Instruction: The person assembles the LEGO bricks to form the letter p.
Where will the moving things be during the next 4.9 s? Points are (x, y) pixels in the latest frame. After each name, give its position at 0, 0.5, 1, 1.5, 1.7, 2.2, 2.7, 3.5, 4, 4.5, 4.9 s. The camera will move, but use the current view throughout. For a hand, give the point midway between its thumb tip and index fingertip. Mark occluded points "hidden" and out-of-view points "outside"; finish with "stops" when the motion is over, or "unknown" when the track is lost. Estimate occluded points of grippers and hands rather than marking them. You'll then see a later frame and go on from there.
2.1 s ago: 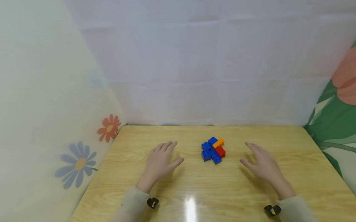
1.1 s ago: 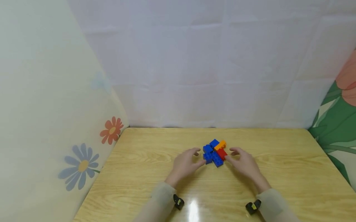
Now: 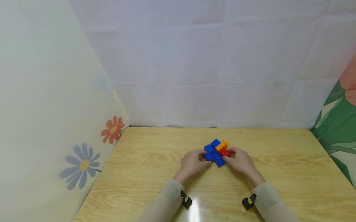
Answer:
small square blue brick: (209, 157) (209, 157) (210, 161) (215, 169) (217, 174) (218, 176) (218, 176) (218, 179) stops
small square red brick: (225, 153) (230, 152) (235, 154) (237, 156) (238, 157) (237, 162) (229, 166) (219, 171) stops
left hand: (198, 156) (198, 157) (198, 162) (203, 170) (205, 175) stops
right hand: (212, 153) (219, 151) (223, 152) (226, 152) (226, 154) (224, 157) (215, 163) (204, 170) stops

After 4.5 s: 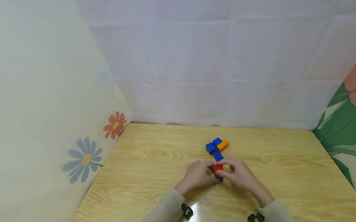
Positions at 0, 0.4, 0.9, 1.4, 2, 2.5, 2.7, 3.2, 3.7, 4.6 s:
long orange brick: (223, 145) (223, 145) (223, 145) (223, 145) (223, 145) (223, 145) (223, 145) (223, 145) (223, 146) (231, 152)
right hand: (204, 167) (204, 167) (205, 167) (206, 166) (215, 157) (215, 147) (214, 144) (212, 141) (212, 144) (221, 149)

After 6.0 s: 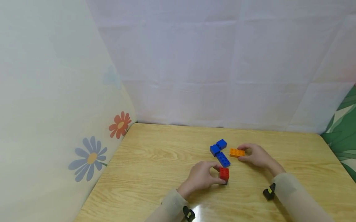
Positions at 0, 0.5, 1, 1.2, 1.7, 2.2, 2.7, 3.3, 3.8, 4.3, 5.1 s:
long orange brick: (238, 153) (242, 154) (242, 156) (241, 158) (234, 165) (230, 169) (230, 170) stops
right hand: (225, 152) (229, 152) (229, 155) (228, 157) (221, 164) (218, 168) (217, 169) (217, 171) (218, 170) (219, 152) (211, 143)

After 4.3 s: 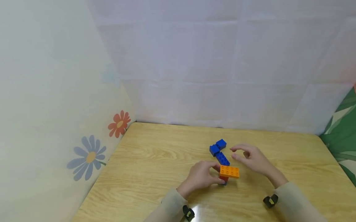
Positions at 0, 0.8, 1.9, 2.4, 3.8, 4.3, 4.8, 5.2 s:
small square blue brick: (221, 144) (221, 144) (223, 146) (226, 146) (228, 157) (226, 164) stops
right hand: (219, 152) (210, 143) (209, 145) (213, 145) (218, 158) (215, 164) stops

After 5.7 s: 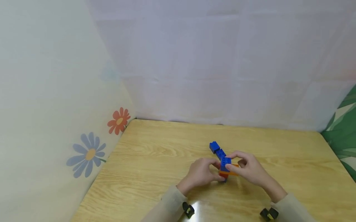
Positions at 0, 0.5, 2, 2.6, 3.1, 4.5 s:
small square blue brick: (214, 147) (214, 147) (214, 147) (215, 146) (221, 143) (237, 150)
right hand: (214, 161) (214, 160) (201, 142) (199, 145) (206, 141) (223, 147)

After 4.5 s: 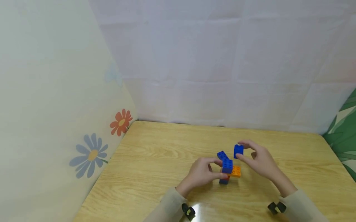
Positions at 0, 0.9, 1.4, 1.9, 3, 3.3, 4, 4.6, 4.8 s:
small square blue brick: (239, 151) (243, 166) stops
long blue brick: (222, 155) (222, 155) (222, 155) (222, 155) (222, 155) (223, 156) (225, 155) (234, 146) (234, 145)
right hand: (224, 149) (228, 164) (228, 166) (231, 158) (214, 159) (213, 160) (215, 156) (223, 147) (224, 145)

